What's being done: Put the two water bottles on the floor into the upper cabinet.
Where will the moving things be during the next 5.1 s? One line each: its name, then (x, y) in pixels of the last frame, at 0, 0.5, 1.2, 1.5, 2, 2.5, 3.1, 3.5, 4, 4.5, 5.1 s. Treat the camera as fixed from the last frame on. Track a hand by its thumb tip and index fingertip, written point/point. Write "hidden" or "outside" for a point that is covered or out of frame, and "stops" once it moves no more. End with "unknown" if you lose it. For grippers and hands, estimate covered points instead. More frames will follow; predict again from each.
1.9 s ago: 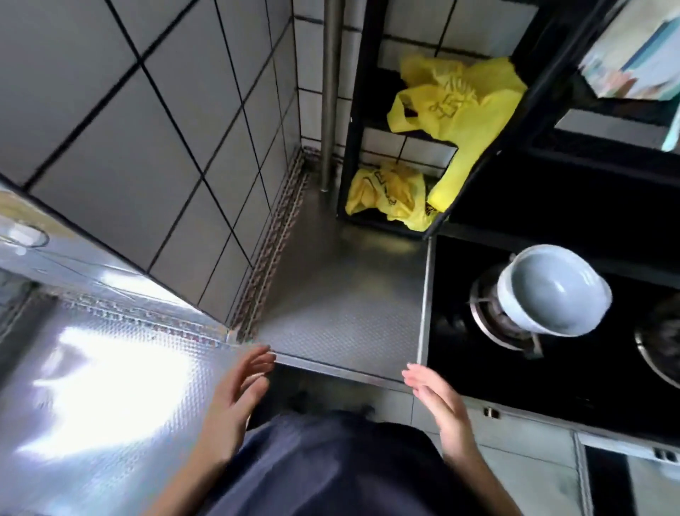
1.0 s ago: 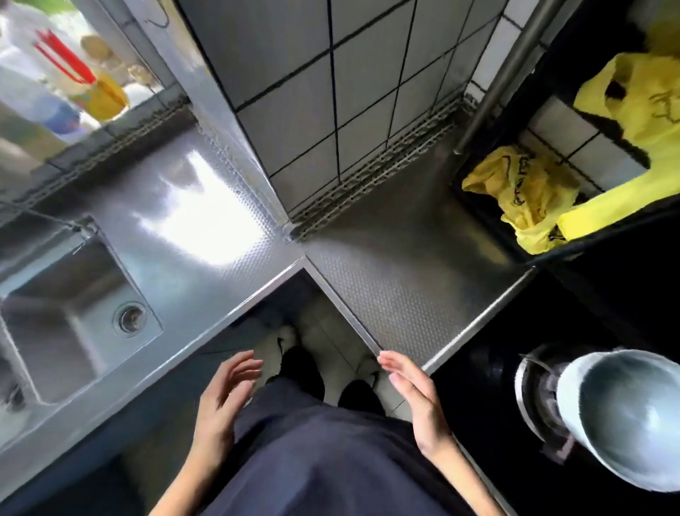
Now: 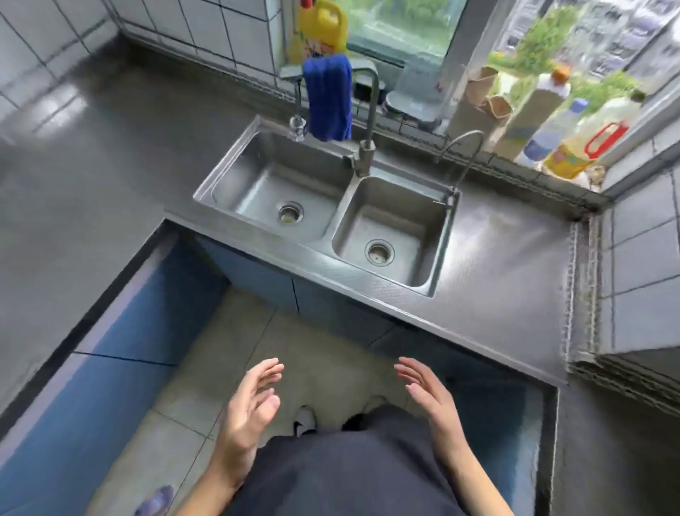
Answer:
water bottle with purple cap: (155, 502) (155, 502) (155, 502) (155, 502) (155, 502) (153, 504) outside outside outside outside (57, 422)
left hand: (277, 398)/(280, 362) (140, 377)/(136, 361) outside outside outside outside outside outside outside outside outside
right hand: (400, 386)/(394, 362) (251, 290)/(244, 286) (57, 461)/(61, 467) outside (120, 512)/outside (166, 503)/(147, 506) outside outside outside outside (32, 443)/(62, 412)

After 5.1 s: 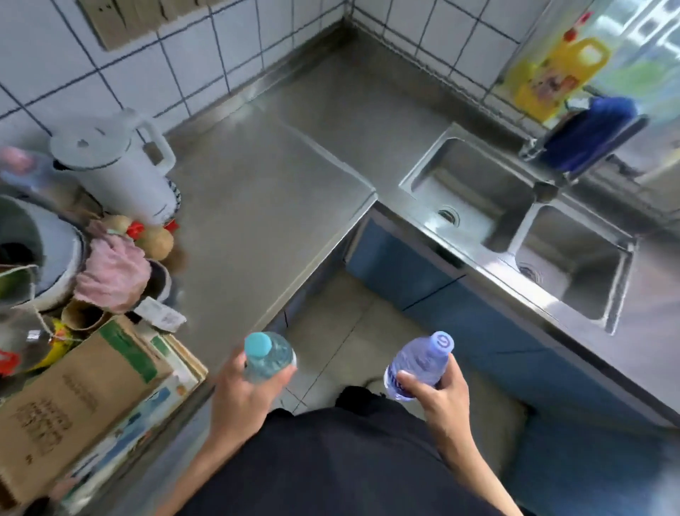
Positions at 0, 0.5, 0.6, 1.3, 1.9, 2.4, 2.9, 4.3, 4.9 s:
water bottle with teal cap: (269, 357) (472, 374) (500, 380) outside outside hidden hidden hidden hidden
water bottle with purple cap: (418, 366) (596, 439) (628, 464) outside outside hidden hidden hidden hidden
left hand: (298, 369)/(273, 362) (479, 396)/(464, 363) (504, 405)/(490, 370) outside outside unknown
right hand: (402, 378)/(413, 358) (568, 439)/(584, 421) (598, 465)/(615, 452) outside outside unknown

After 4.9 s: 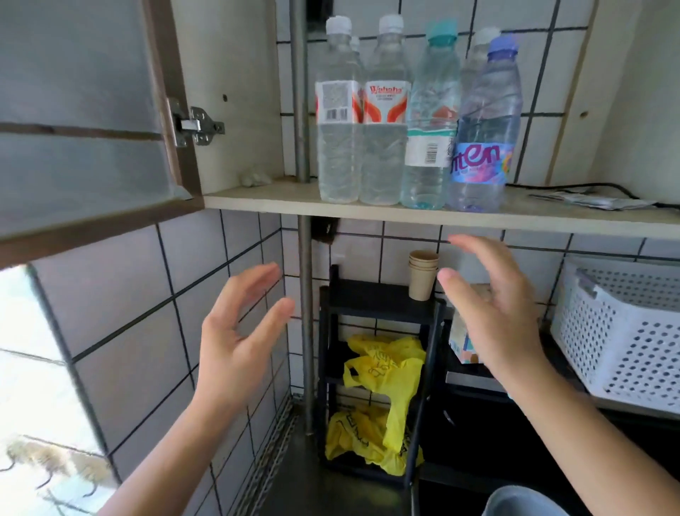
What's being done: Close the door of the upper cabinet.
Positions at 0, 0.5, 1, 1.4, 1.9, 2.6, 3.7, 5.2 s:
blue cabinet door with white strip: (90, 122) outside outside outside (303, 35) (297, 55) outside outside
left hand: (286, 301)/(278, 269) outside (35, 279)/(36, 194) (231, 269)/(180, 122) (349, 226)/(312, 133) (355, 221)/(320, 135) unknown

